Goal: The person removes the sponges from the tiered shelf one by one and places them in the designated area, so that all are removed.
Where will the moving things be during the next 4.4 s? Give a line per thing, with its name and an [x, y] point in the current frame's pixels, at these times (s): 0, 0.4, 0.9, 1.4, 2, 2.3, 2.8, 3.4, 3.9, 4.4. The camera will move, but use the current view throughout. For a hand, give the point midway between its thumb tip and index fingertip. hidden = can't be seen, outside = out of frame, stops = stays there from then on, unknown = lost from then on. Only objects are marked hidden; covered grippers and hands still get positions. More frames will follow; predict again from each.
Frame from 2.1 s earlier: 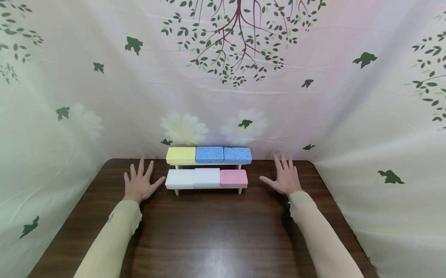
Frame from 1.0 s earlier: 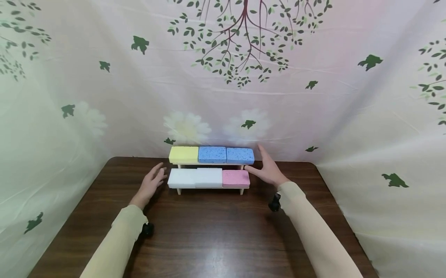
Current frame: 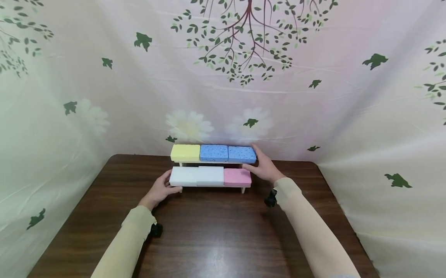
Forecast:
blue sponge: [242, 154] [242, 153] [245, 153] [251, 155] [259, 155] [264, 156] [269, 160] [267, 171] [264, 177] [264, 179]
right hand: [251, 154] [253, 154] [255, 154] [263, 156] [271, 156] [276, 157] [281, 162] [278, 173] [276, 179] [276, 180]

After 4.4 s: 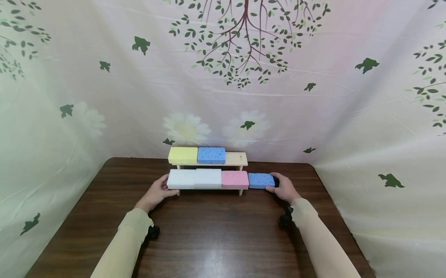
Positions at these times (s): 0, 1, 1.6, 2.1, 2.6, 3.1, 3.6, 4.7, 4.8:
blue sponge: [261, 180] [263, 179] [255, 187] stops
right hand: [273, 182] [273, 182] [271, 176] [261, 166] [241, 164] [230, 163] [226, 155] stops

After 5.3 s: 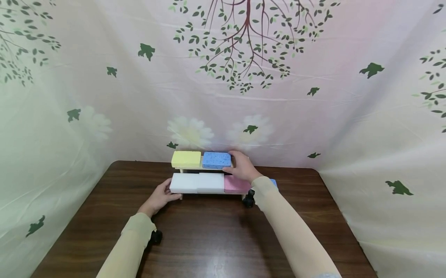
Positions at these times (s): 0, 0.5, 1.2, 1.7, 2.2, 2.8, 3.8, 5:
blue sponge: [217, 160] [221, 159] [227, 159] [235, 159] [242, 160] [251, 160] [263, 162] [279, 170]
right hand: [229, 160] [232, 160] [239, 159] [247, 159] [254, 160] [263, 161] [277, 162] [293, 171]

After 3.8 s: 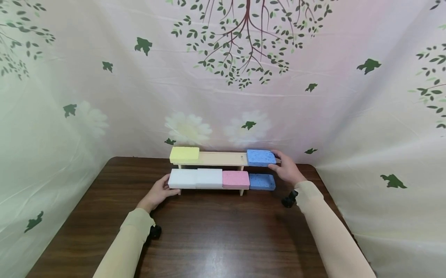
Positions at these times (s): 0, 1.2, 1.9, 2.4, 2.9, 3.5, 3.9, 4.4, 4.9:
blue sponge: [261, 158] [276, 166] [286, 172] [290, 177] [290, 181] stops
right hand: [275, 158] [290, 167] [300, 173] [304, 177] [303, 182] stops

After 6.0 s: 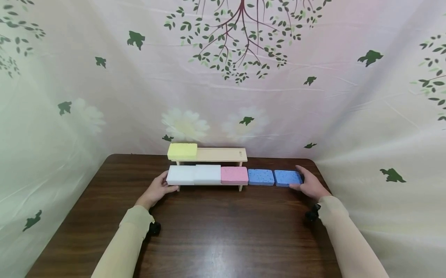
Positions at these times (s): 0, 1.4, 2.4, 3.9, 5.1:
right hand: [298, 176] [255, 156] [222, 151] [196, 153] [191, 152]

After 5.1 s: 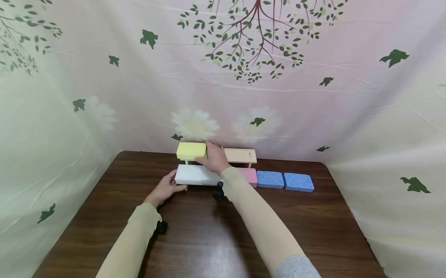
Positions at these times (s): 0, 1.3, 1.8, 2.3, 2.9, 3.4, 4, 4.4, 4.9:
yellow sponge: [192, 151] [198, 152] [210, 151] [221, 152] [232, 155] [242, 157] [254, 162] [260, 168] [266, 175]
right hand: [201, 152] [209, 152] [221, 154] [232, 154] [244, 158] [254, 160] [266, 166] [273, 171] [279, 178]

